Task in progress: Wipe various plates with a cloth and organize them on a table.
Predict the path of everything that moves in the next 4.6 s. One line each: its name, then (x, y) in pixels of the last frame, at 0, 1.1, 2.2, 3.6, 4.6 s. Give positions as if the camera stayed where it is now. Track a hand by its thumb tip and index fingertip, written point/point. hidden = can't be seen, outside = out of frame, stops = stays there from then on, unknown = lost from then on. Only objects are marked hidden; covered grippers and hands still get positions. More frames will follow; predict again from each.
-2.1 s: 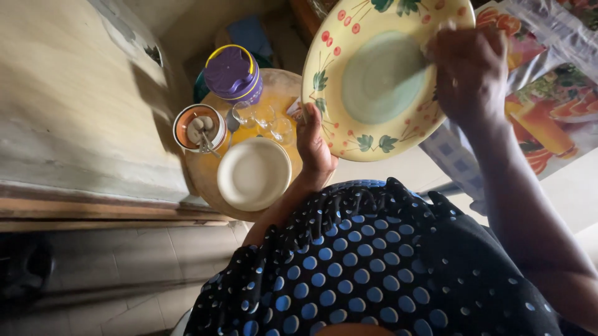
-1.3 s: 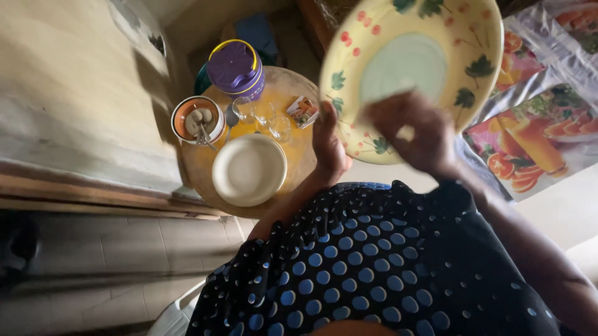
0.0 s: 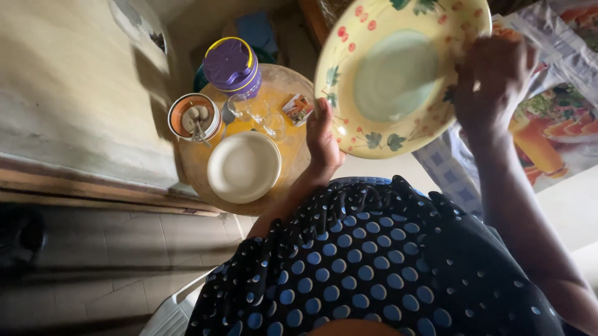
large yellow plate with cherry and leaf pattern: (399, 73) (413, 77) (407, 74) (406, 78) (384, 65)
small white cloth: hidden (370, 47) (427, 58) (427, 43) (381, 134)
left hand: (321, 102)/(337, 90) (329, 107)/(347, 97) (325, 101)/(340, 88) (324, 103)/(341, 89) (311, 105)/(311, 89)
right hand: (469, 70)/(466, 61) (391, 58)/(381, 45) (451, 73)/(439, 67) (454, 65)/(435, 57) (380, 142)/(376, 129)

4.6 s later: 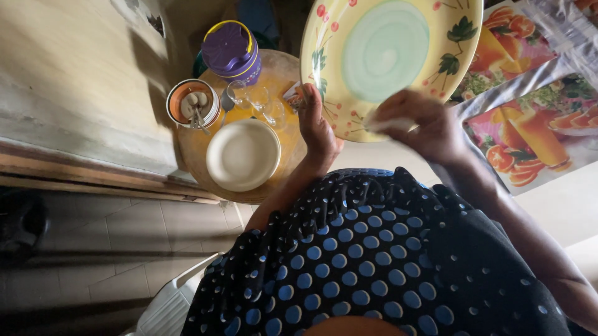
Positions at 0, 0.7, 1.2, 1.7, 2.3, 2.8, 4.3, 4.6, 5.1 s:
large yellow plate with cherry and leaf pattern: (389, 51) (384, 55) (402, 63) (416, 65) (383, 52) (384, 53) (376, 88) (378, 86) (381, 73)
small white cloth: (383, 124) (373, 129) (431, 24) (342, 85) (407, 131) (448, 111) (429, 100) (423, 104) (435, 123)
left hand: (312, 93)/(313, 76) (302, 90)/(322, 72) (318, 94)/(335, 80) (327, 96)/(346, 84) (299, 88)/(312, 73) (294, 88)/(311, 69) (346, 80)/(367, 59) (352, 103)/(358, 77) (346, 117)/(349, 87)
right hand: (382, 132)/(379, 119) (378, 139)/(365, 134) (428, 46)/(425, 29) (366, 82)/(353, 80) (413, 134)/(408, 134) (472, 80)/(447, 75) (416, 107)/(424, 90) (408, 130)/(403, 110) (434, 121)/(431, 116)

